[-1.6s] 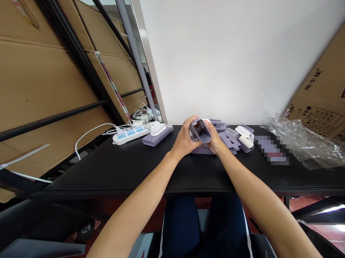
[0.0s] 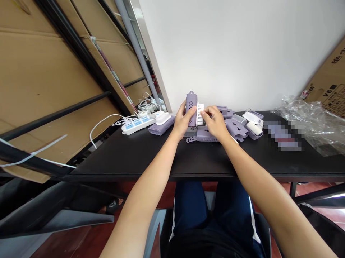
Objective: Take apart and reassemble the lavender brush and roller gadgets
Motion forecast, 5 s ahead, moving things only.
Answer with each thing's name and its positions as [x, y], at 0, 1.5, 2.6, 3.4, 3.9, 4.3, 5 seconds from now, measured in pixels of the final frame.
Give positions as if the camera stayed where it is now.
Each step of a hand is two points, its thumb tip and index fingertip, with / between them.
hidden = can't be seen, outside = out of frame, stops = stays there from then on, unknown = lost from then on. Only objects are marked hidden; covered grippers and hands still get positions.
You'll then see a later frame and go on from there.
lavender perforated sleeve: [191, 108] [178, 112] [184, 121] stops
white oval brush: [200, 114] [212, 116] [204, 126] stops
lavender perforated sleeve: [162, 125] [162, 125] [172, 120] [198, 105] [205, 109] [197, 108] [140, 126]
white oval brush: [163, 118] [163, 118] [167, 116] [195, 108] [204, 110] [194, 110] [134, 129]
small white roller: hidden hidden hidden [206, 97] [214, 102] [210, 101] [149, 116]
left hand: [195, 106]/[194, 103] [175, 105]/[178, 108] [173, 120]/[165, 114] [196, 118]/[191, 99] [201, 122]/[200, 103] [193, 121]/[193, 107] [144, 138]/[132, 120]
right hand: [201, 112]/[203, 117] [212, 113]/[214, 116] [204, 121]/[204, 123] [214, 103]/[213, 102] [212, 103]/[214, 97] [208, 103]/[211, 95] [164, 129]/[166, 119]

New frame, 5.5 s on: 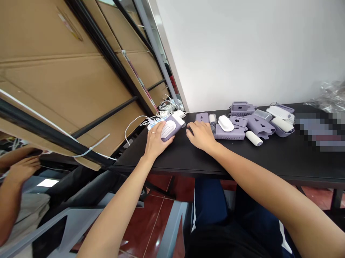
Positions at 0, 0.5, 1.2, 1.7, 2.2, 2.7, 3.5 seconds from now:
lavender perforated sleeve: [172, 127] [181, 127] [179, 127] [177, 124] [175, 121] [176, 118] [186, 118]
white oval brush: [168, 129] [178, 134] [177, 134] [174, 131] [171, 127] [171, 126] [182, 124]
small white roller: [178, 119] hidden hidden [187, 124] [189, 136] [192, 136] [196, 136]
left hand: [172, 137]/[165, 122] [178, 137]/[175, 129] [176, 133]/[175, 125] [176, 133]/[172, 121] [174, 130]/[167, 116] [185, 130]/[162, 111] [176, 109]/[178, 112]
right hand: [188, 129]/[188, 128] [186, 119]/[186, 125] [185, 126]/[181, 123] [185, 124]/[181, 119] [189, 142]/[185, 134] [188, 132]/[189, 122] [193, 125]/[195, 116]

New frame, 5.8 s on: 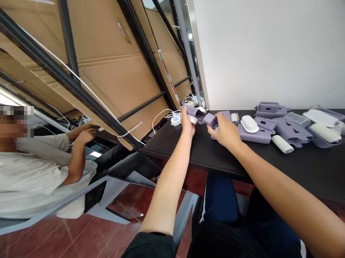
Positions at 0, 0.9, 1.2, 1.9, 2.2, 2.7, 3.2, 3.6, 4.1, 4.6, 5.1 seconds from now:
lavender perforated sleeve: [194, 113] [199, 131] [204, 131] stops
white oval brush: [192, 119] [200, 123] [202, 125] stops
lavender inner box: [211, 120] [234, 104] [232, 103] [231, 104] [221, 110] [221, 108] [219, 110] [219, 110] [228, 105] [233, 103] [242, 96]
metal coil spring: hidden [219, 98] [218, 97] [215, 106] [204, 111] [204, 111] [203, 111] [204, 112] [212, 104] [217, 104] [222, 86]
small lavender pusher plate: hidden [211, 93] [208, 91] [197, 103] [191, 108] [193, 111] [191, 113] [194, 116] [199, 103] stops
left hand: [184, 106]/[189, 109] [204, 116]/[199, 114] [202, 96]/[203, 99] [192, 95]/[200, 103] [186, 95]/[194, 104] [193, 99]/[197, 107] [193, 103]/[196, 110] [197, 106]/[202, 112] [192, 98]/[199, 101] [196, 99]/[199, 102] [199, 100]/[202, 107]
right hand: [209, 126]/[213, 121] [229, 106]/[235, 101] [230, 106]/[234, 99] [231, 104]/[230, 98] [224, 117]/[219, 103] [225, 115]/[216, 105] [227, 115]/[216, 107] [225, 116]/[215, 107] [225, 107]/[229, 100] [232, 101]/[232, 100] [237, 104]/[245, 89]

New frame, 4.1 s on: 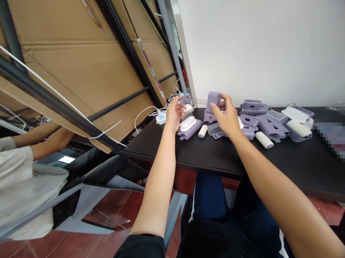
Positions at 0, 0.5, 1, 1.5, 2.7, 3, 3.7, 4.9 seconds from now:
lavender perforated sleeve: [191, 129] [191, 129] [191, 129] [191, 129] [191, 129] [191, 129] [191, 129] [223, 95]
white oval brush: [188, 123] [188, 123] [188, 123] [188, 123] [188, 123] [188, 123] [189, 123] [216, 96]
lavender inner box: [213, 102] [218, 100] [227, 93] [229, 94] [216, 102] [214, 110] [208, 120] [210, 148]
metal coil spring: [198, 101] [203, 102] [207, 82] [208, 85] [194, 106] [198, 108] hidden hidden
small lavender pusher plate: [184, 100] [185, 104] [183, 102] [206, 127] [206, 127] [206, 127] hidden hidden
left hand: [176, 94]/[184, 98] [181, 96]/[184, 99] [184, 96]/[187, 105] [202, 109]/[202, 111] [177, 97]/[179, 100] [191, 110]/[191, 110] [194, 112]/[193, 112] [210, 95]/[211, 88]
right hand: [211, 105]/[215, 97] [217, 98]/[218, 97] [223, 101]/[230, 86] [226, 94]/[231, 89] [212, 105]/[217, 94] [210, 109]/[216, 99] [208, 123]/[205, 115] [215, 104]/[225, 93]

